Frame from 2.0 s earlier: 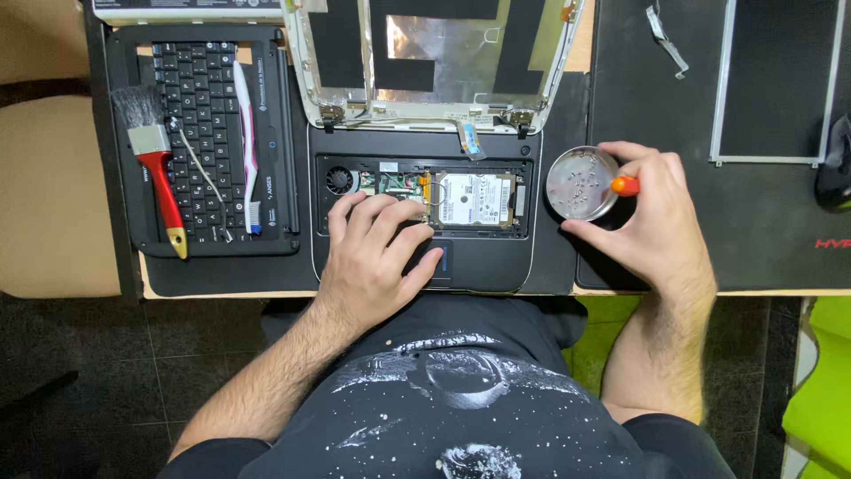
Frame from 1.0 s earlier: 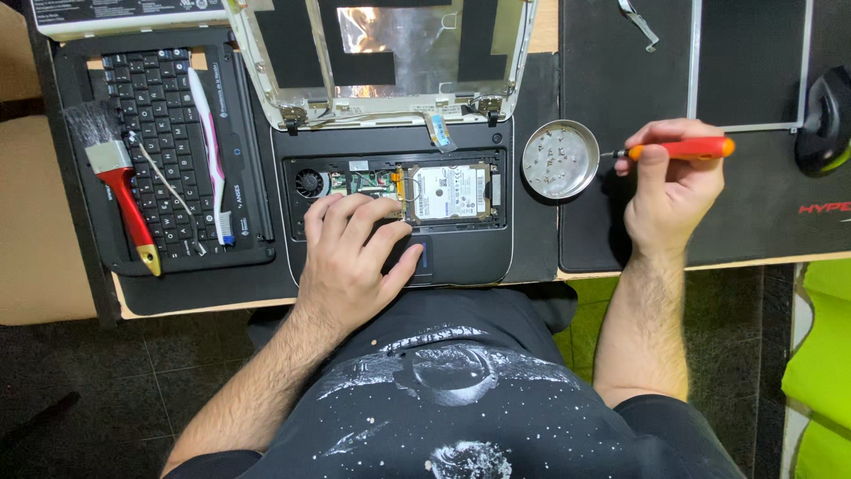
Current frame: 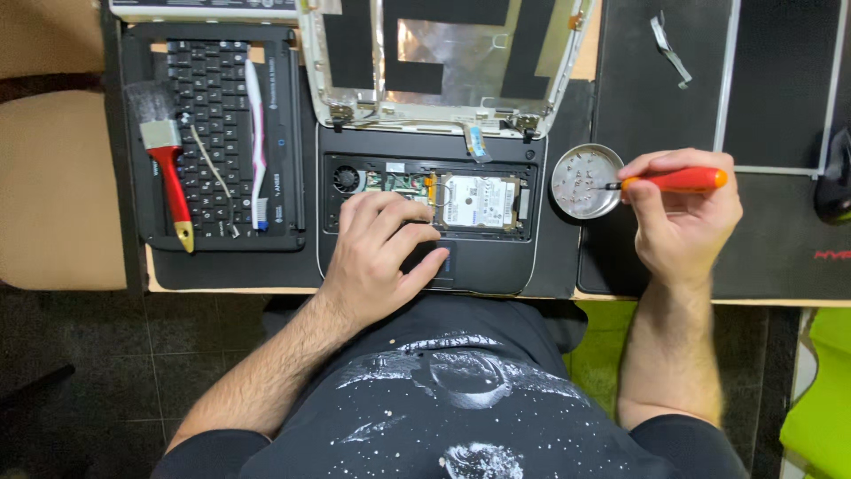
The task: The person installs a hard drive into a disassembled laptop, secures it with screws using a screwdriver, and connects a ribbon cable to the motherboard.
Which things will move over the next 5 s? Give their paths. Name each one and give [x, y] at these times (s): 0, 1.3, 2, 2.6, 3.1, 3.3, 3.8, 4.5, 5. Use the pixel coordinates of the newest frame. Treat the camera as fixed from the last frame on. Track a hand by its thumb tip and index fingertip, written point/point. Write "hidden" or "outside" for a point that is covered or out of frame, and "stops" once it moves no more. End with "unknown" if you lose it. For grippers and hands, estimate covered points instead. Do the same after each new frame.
orange and red screwdriver: [660, 182] [529, 181] [527, 182] [525, 187] stops
left hand: [446, 246]/[432, 238] [469, 209]/[425, 223] [459, 204]/[460, 198] [461, 207]/[459, 199] [460, 205]/[458, 198] [461, 205]/[459, 198] [460, 204]/[459, 193] [455, 201]/[459, 193] [465, 209]/[464, 185]
right hand: [635, 178]/[661, 166] [520, 186]/[545, 165] [513, 191]/[541, 168] [512, 193]/[541, 173] [505, 196]/[539, 174] [504, 193]/[540, 168] [507, 188]/[541, 165] [495, 192]/[528, 174] [500, 192]/[533, 175]

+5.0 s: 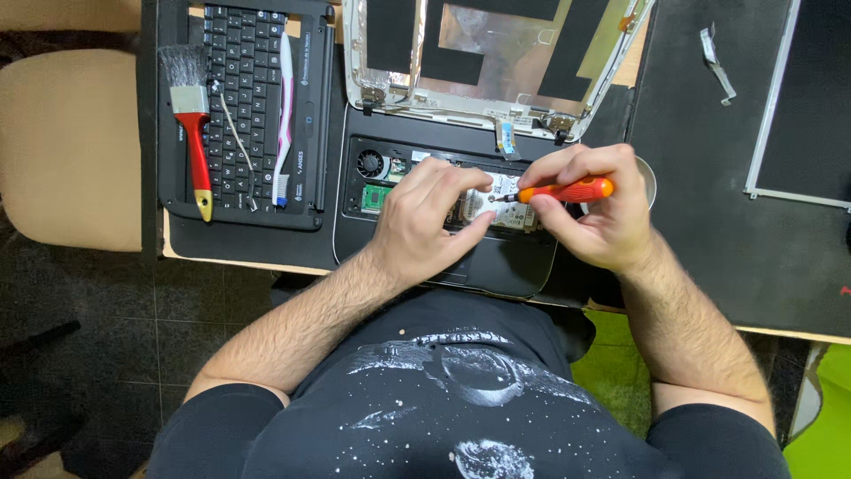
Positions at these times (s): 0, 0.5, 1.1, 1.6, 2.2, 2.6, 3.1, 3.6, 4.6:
orange and red screwdriver: [552, 193] [643, 145] [615, 164] [598, 171] [595, 170] [594, 173] [593, 172] [594, 173] [581, 166]
tiny screw: [491, 198] [567, 160] [554, 178] [548, 185] [548, 184] hidden hidden hidden hidden
left hand: [487, 206]/[490, 182] [503, 219]/[495, 212] [539, 258]/[528, 222] [539, 261]/[538, 206] [539, 259]/[538, 207] [539, 259]/[538, 209] [543, 264]/[538, 207] stops
right hand: [527, 193]/[563, 178] [630, 139]/[675, 124] [596, 168]/[635, 141] [581, 174]/[611, 149] [579, 172]/[605, 150] [579, 176]/[604, 151] [584, 181]/[595, 152] [570, 186]/[593, 149] [564, 179]/[598, 147]

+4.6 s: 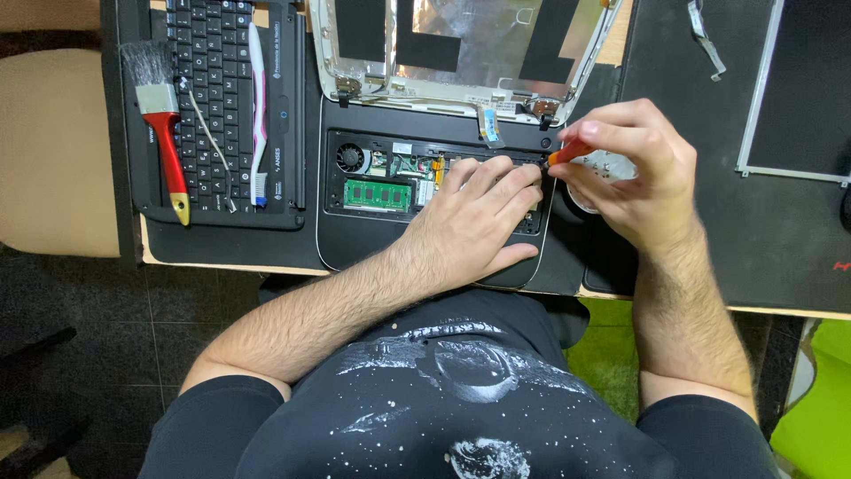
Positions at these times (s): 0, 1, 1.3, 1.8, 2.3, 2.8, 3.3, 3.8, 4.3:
right hand: [552, 166]/[586, 131] [551, 161]/[579, 144] [552, 161]/[581, 146] [555, 160]/[586, 149] [552, 159]/[584, 143] [553, 160]/[572, 144] [554, 159]/[568, 147] [553, 160]/[566, 147] [558, 159]/[577, 145]

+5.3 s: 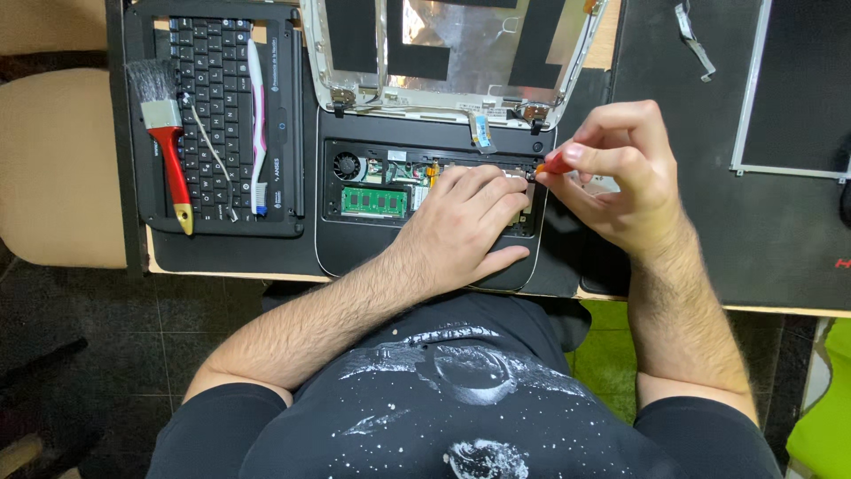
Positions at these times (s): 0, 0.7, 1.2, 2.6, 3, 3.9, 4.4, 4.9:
right hand: [549, 161]/[563, 145] [549, 162]/[563, 144] [547, 162]/[558, 147] [545, 165]/[558, 155] [542, 168]/[556, 159] [541, 169]/[556, 156] [537, 167]/[547, 155] [540, 164]/[554, 146]

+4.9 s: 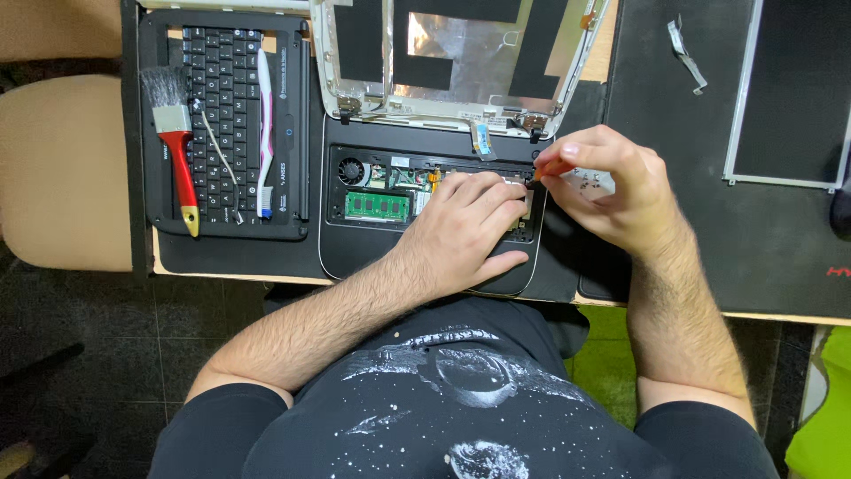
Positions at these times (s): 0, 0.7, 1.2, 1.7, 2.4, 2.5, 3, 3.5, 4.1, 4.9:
orange and red screwdriver: [553, 168] [662, 153] [651, 157] [657, 156] [541, 152] [532, 160] [527, 167] [524, 171] [519, 176] [521, 178]
tiny screw: hidden hidden hidden [605, 186] [485, 195] [484, 200] [483, 205] stops
left hand: [530, 256]/[521, 210] [508, 264]/[500, 239] [510, 263]/[503, 240] [507, 265]/[499, 239] [485, 220]/[465, 210] [484, 218]/[461, 211] [476, 210]/[446, 221] [479, 210]/[454, 215] [476, 210]/[459, 210] [476, 210]/[464, 206]
right hand: [539, 170]/[553, 152] [648, 159]/[710, 123] [635, 161]/[691, 132] [642, 159]/[702, 131] [531, 160]/[589, 107] [523, 169]/[574, 116] [516, 180]/[559, 133] [514, 186]/[567, 132] [505, 196]/[557, 146] [506, 193]/[559, 147]

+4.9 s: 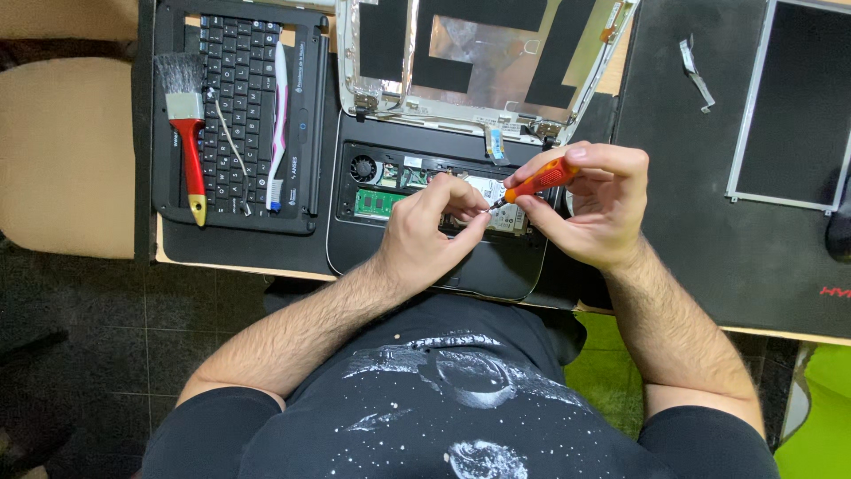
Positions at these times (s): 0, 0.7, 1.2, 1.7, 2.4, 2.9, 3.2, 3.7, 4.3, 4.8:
orange and red screwdriver: [535, 182] [584, 193] [576, 222] [572, 222] [569, 223] stops
tiny screw: [488, 209] [528, 213] [530, 226] [529, 227] hidden hidden hidden hidden hidden hidden
left hand: [486, 213]/[475, 208] [507, 239]/[501, 222] [520, 268]/[522, 249] [518, 265]/[519, 250] [518, 269]/[523, 247] [519, 264]/[517, 248] stops
right hand: [517, 197]/[574, 154] [571, 201]/[642, 177] [559, 227]/[622, 216] [555, 228]/[611, 217] [550, 228]/[601, 218] [546, 228]/[585, 222] [545, 229]/[583, 223] [547, 228]/[592, 224] stops

